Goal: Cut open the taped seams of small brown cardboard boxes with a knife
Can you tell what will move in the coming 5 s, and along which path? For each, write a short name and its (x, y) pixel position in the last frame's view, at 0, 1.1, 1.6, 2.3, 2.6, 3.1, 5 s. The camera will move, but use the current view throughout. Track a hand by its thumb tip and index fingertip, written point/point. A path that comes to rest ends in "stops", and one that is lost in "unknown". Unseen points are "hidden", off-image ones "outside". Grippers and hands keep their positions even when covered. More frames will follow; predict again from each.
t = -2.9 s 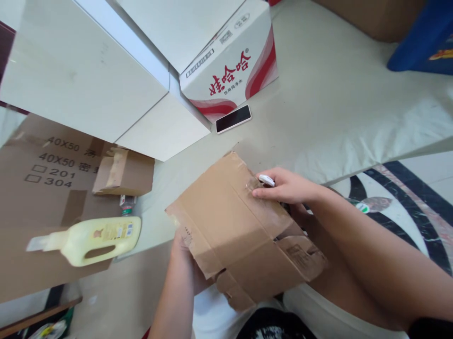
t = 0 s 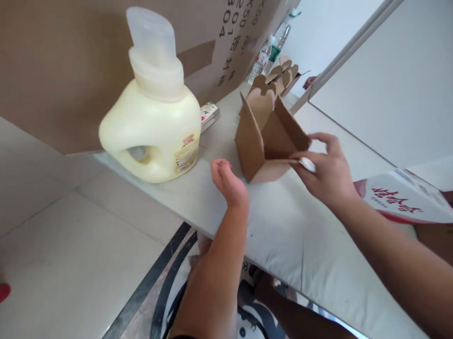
small taped brown cardboard box: (269, 139) (319, 236) (292, 214) (348, 234) (329, 228) (313, 225) (316, 230)
white utility knife: (306, 164) (409, 284) (367, 277) (438, 303) (438, 309) outside (445, 311)
left hand: (223, 164)/(229, 166) (348, 207)/(339, 198) (315, 180)/(313, 181) (330, 231)/(311, 235) (344, 217)/(328, 195) (340, 219)/(332, 200) (339, 220)/(337, 202)
right hand: (294, 164)/(291, 163) (384, 276)/(373, 260) (364, 261)/(344, 242) (443, 293)/(407, 270) (451, 303)/(400, 278) outside/(422, 285) (437, 295)/(412, 285)

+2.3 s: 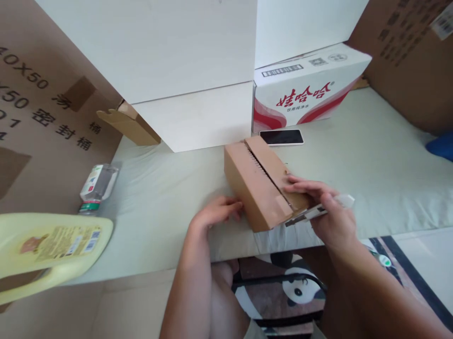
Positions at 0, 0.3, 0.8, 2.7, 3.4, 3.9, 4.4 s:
white utility knife: (320, 209) (306, 225) (319, 215) (319, 218) (322, 218) (319, 218) (317, 217)
left hand: (243, 195)/(239, 208) (229, 182)/(222, 164) (235, 183)/(229, 166) stops
right hand: (318, 196)/(292, 192) (308, 212)/(278, 212) (310, 213)/(296, 205) (308, 206)/(292, 209) (313, 206)/(296, 212) (309, 206)/(294, 212) (306, 206)/(293, 212)

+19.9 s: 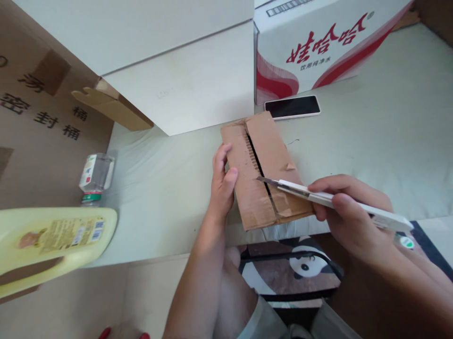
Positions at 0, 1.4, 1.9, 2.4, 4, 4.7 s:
small taped brown cardboard box: (264, 170) hidden (268, 170) (252, 167) (230, 149) (237, 148)
white utility knife: (335, 202) (351, 171) (316, 185) (297, 193) (279, 184) (282, 189)
right hand: (328, 191)/(308, 196) (343, 177)/(346, 164) (284, 189)/(286, 171) (280, 194)/(278, 176) (275, 191)/(267, 180) (272, 189)/(268, 183)

